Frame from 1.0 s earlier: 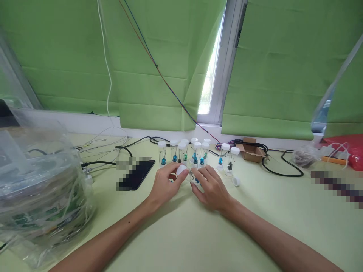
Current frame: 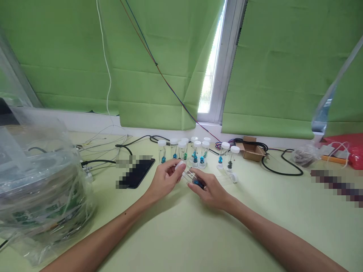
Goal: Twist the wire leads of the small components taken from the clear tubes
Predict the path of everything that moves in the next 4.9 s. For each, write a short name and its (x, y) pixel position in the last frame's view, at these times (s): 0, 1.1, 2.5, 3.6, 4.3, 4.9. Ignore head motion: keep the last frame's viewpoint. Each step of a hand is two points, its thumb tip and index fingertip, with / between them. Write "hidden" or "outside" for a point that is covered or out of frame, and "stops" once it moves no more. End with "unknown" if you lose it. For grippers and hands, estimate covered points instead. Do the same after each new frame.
clear tube with white cap and blue component: (191, 175) (191, 175) (191, 180) (192, 176) (215, 159) (215, 160)
left hand: (185, 166)/(186, 170) (181, 161)/(188, 163) (183, 167)/(187, 170) (185, 164)/(191, 166) (184, 173)/(181, 172) (181, 181)/(179, 176)
right hand: (190, 185)/(187, 176) (190, 184)/(187, 175) (189, 188)/(187, 175) (190, 184)/(186, 171) (210, 159)/(214, 154) (214, 161)/(221, 152)

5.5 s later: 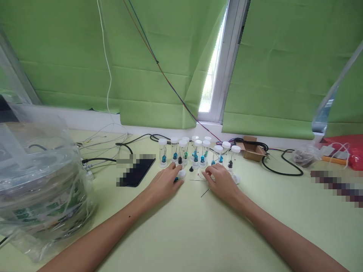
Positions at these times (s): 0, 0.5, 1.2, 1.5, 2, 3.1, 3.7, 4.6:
small blue component with wire leads: (176, 180) (177, 179) (177, 178) (180, 178) (182, 178) (183, 176) stops
empty clear tube with white cap: (235, 178) (235, 180) (226, 179) stops
left hand: (182, 179)/(183, 174) (182, 180)/(183, 176) (177, 180)/(176, 183) (181, 179)/(179, 182) (184, 180)/(184, 183) (189, 178)/(186, 177) (193, 180)/(188, 179) (192, 179)/(189, 179)
right hand: (204, 172)/(206, 177) (204, 171)/(208, 180) (220, 161)/(220, 158) (229, 155)/(228, 153) (226, 155)/(226, 152) (201, 183)/(198, 183) (206, 192)/(207, 193) (205, 182)/(202, 184)

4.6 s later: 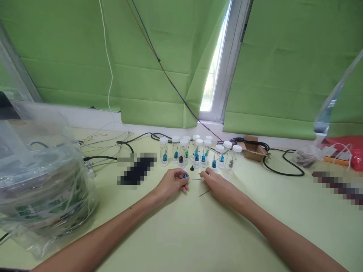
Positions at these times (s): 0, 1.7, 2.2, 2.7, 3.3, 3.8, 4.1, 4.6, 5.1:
right hand: (206, 181)/(203, 183) (205, 180)/(202, 185) (206, 181)/(202, 186) (203, 181)/(201, 186) (206, 182)/(201, 186) (205, 184)/(200, 187) (203, 181)/(200, 183) (199, 180)/(198, 179) (199, 178)/(197, 177)

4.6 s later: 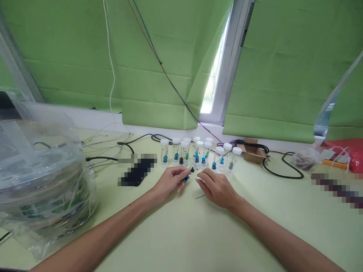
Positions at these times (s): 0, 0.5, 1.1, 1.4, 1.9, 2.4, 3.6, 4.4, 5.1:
small blue component with wire leads: (186, 178) (188, 176) (183, 173) (183, 175) (183, 175) (184, 176) (184, 178) (191, 181) (194, 182)
small black cone-shaped component: (192, 170) (192, 170) (192, 170) (192, 173) (193, 178) (193, 178) (193, 178) hidden hidden
left hand: (191, 170)/(192, 175) (190, 168)/(193, 173) (187, 165)/(187, 171) (186, 166)/(187, 172) (186, 166)/(188, 173) (187, 167)/(189, 174) (188, 169)/(189, 176) (193, 173)/(196, 179) (196, 178)/(198, 178)
right hand: (200, 182)/(198, 180) (200, 179)/(198, 178) (197, 174)/(193, 166) (195, 173)/(193, 173) (198, 169)/(195, 173) (195, 169)/(193, 173) (197, 170)/(199, 174) (202, 179)/(204, 182) (202, 176)/(203, 180)

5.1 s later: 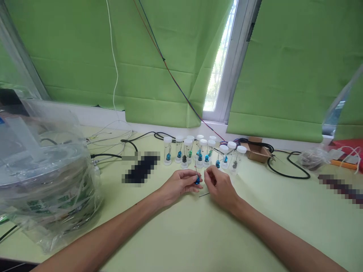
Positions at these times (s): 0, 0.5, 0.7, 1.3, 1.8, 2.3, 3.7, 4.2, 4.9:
left hand: (200, 176)/(202, 176) (204, 182)/(203, 182) (203, 178)/(204, 182) (202, 176)/(202, 182) (202, 177)/(201, 183) (201, 176)/(199, 185) (200, 175)/(200, 182) (196, 171)/(194, 178) (195, 171)/(194, 177)
right hand: (206, 174)/(207, 179) (203, 177)/(205, 184) (204, 175)/(206, 182) (201, 175)/(206, 184) (200, 177)/(205, 186) (199, 177)/(202, 185) (200, 173)/(204, 183) (207, 192)/(205, 191) (213, 189)/(210, 194)

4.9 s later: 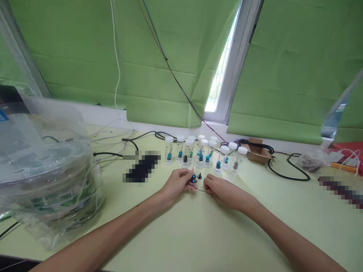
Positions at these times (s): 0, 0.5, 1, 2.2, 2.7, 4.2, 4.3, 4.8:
right hand: (214, 190)/(211, 194) (217, 191)/(209, 193) (219, 187)/(207, 188) (215, 185)/(203, 186) (215, 185)/(203, 186) (213, 183)/(203, 186) (211, 182)/(202, 185) (207, 182)/(201, 185)

